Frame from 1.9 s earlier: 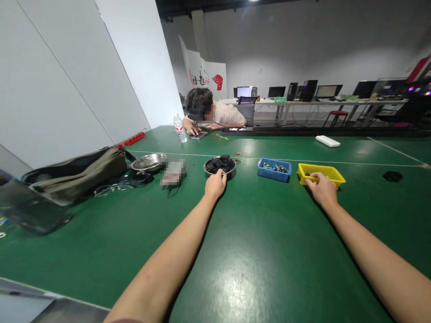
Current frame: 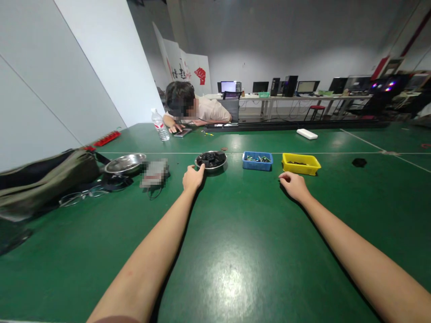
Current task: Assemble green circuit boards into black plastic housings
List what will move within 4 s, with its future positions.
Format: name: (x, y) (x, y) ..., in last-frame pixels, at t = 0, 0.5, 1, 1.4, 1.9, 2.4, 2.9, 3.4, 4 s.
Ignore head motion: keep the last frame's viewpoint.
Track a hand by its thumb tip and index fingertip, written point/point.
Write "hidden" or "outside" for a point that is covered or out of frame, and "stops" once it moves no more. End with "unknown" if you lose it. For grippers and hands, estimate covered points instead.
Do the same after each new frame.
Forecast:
steel bowl of black housings: (211, 161) (209, 163) (249, 208) (266, 270) (266, 271) (254, 246) (215, 167) (204, 162) (204, 162)
black plastic housing: hidden hidden hidden (266, 259) (272, 260) (282, 199) (275, 193) (268, 196) (245, 187)
left hand: (203, 165)/(196, 167) (200, 167)/(199, 167) (234, 199)/(236, 200) (248, 235)/(252, 236) (249, 237)/(253, 235) (235, 220)/(235, 218) (200, 172)/(201, 173) (200, 169)/(203, 174) (246, 194)/(246, 185)
right hand: (282, 179)/(278, 180) (283, 181)/(279, 182) (292, 188)/(287, 188) (278, 201)/(278, 204) (267, 282)/(267, 251) (283, 210)/(281, 195) (276, 192)/(276, 189) (267, 202)/(267, 190) (248, 194)/(247, 184)

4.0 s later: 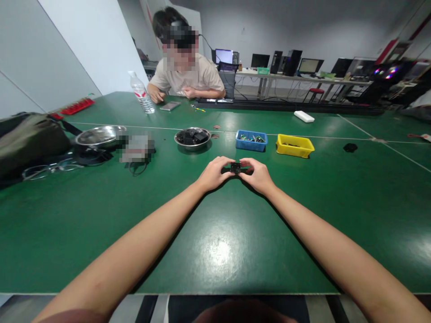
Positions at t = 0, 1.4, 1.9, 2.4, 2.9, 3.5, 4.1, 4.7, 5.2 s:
blue bin of circuit boards: (251, 140) (251, 140) (251, 140) (251, 140) (251, 140) (251, 140) (252, 169) (253, 177) (255, 178)
black plastic housing: (235, 168) (233, 170) (233, 170) (234, 170) (224, 166) (219, 167) stops
left hand: (236, 174)/(236, 165) (237, 176)/(237, 166) (237, 176)/(235, 168) (236, 176)/(234, 168) (227, 172)/(225, 165) (221, 173)/(221, 166) (233, 185)/(231, 156) (235, 192)/(236, 171) (236, 191)/(238, 171)
right hand: (238, 174)/(237, 164) (239, 175)/(235, 168) (237, 176)/(234, 166) (238, 176)/(235, 167) (249, 165)/(247, 158) (258, 149)/(259, 146) (266, 180)/(267, 180) (269, 186)/(271, 181) (270, 184)/(269, 185)

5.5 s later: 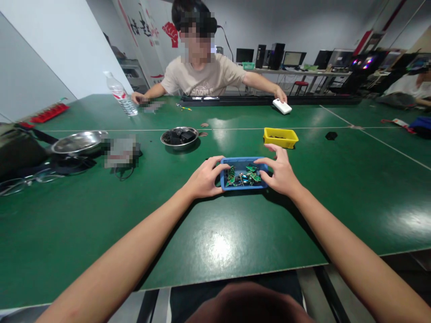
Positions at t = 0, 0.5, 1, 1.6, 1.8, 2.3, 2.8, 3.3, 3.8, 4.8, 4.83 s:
yellow plastic bin: (280, 137) (280, 137) (280, 137) (280, 137) (280, 137) (280, 137) (280, 139) (247, 152) (234, 163) (239, 169) (239, 169)
blue bin of circuit boards: (244, 173) (245, 175) (238, 167) (235, 164) (235, 150) (231, 135) stops
green circuit board: hidden (255, 167) (236, 205) (234, 201) stops
left hand: (228, 188)/(230, 169) (229, 188)/(231, 169) (229, 183)/(225, 165) (227, 177)/(225, 159) (223, 170)/(221, 160) (221, 175)/(223, 169) (220, 176)/(223, 172) (230, 169)/(226, 159) (228, 163)/(227, 163) stops
right hand: (261, 171)/(254, 167) (259, 167)/(257, 168) (237, 202)/(238, 205) (254, 173)/(256, 175) (251, 158)/(253, 159) (247, 140)/(248, 138) (268, 144)/(271, 145) (248, 176)/(252, 177) (245, 170)/(242, 166) (236, 181)/(233, 165) (236, 181)/(233, 165)

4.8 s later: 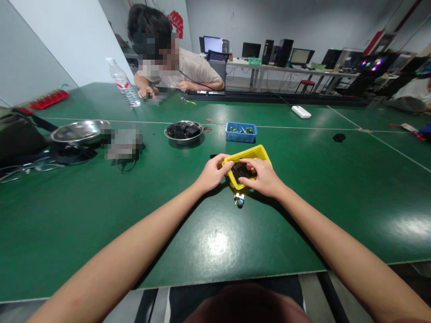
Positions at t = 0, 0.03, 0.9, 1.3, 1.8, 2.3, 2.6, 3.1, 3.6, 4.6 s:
yellow plastic bin: (247, 167) (247, 167) (236, 162) (237, 163) (241, 163) (246, 154) (245, 152) (246, 155) (232, 146) (283, 135)
left hand: (236, 162)/(233, 162) (236, 163)/(233, 162) (215, 152)/(218, 159) (214, 153)/(217, 159) (219, 153)/(218, 153) (234, 165)/(227, 159) (232, 159)/(229, 165) (236, 163)/(229, 165) (219, 149)/(218, 160) (237, 188)/(236, 185)
right hand: (240, 179)/(238, 163) (240, 179)/(238, 163) (269, 170)/(267, 159) (269, 171)/(262, 155) (259, 174)/(258, 173) (262, 168)/(262, 168) (261, 168)/(259, 155) (252, 172)/(250, 171) (253, 178)/(251, 169) (291, 146)/(294, 144)

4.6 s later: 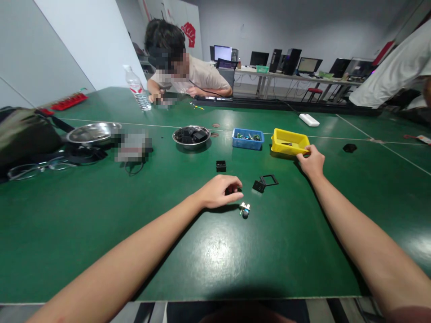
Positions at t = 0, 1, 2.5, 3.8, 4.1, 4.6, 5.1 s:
black plastic housing: (221, 166) (221, 166) (225, 167) (238, 174) stops
green circuit board: (244, 210) (237, 184) (246, 167) (246, 168) hidden hidden hidden
black square plastic cover: (259, 187) (252, 184) hidden (258, 162) stops
left hand: (243, 197)/(241, 193) (238, 178)/(236, 185) (223, 173)/(224, 165) (237, 180)/(237, 171) stops
right hand: (299, 155)/(303, 152) (256, 183)/(254, 185) (248, 170)/(243, 169) (237, 180)/(236, 170) (238, 180)/(236, 171) stops

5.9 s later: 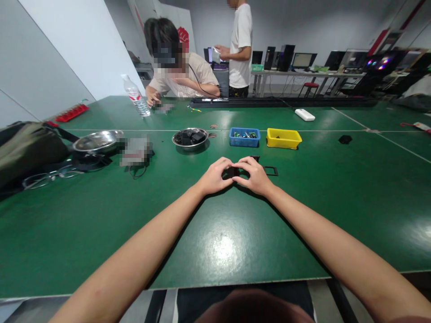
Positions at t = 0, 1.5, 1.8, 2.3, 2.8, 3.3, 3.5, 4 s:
green circuit board: hidden (236, 168) (237, 169) (238, 169) (239, 167) (239, 168) (240, 168) (247, 163)
left hand: (235, 178)/(235, 170) (237, 171)/(238, 165) (237, 172)/(238, 166) (236, 171)/(238, 165) (234, 170)/(236, 171) (234, 170)/(236, 172) (234, 170)/(234, 169) (228, 173)/(227, 165)
right hand: (233, 177)/(230, 167) (239, 174)/(239, 165) (237, 174)/(237, 167) (237, 174)/(238, 168) (238, 173)/(239, 165) (238, 174)/(239, 166) (239, 173)/(240, 166) (245, 168)/(247, 161)

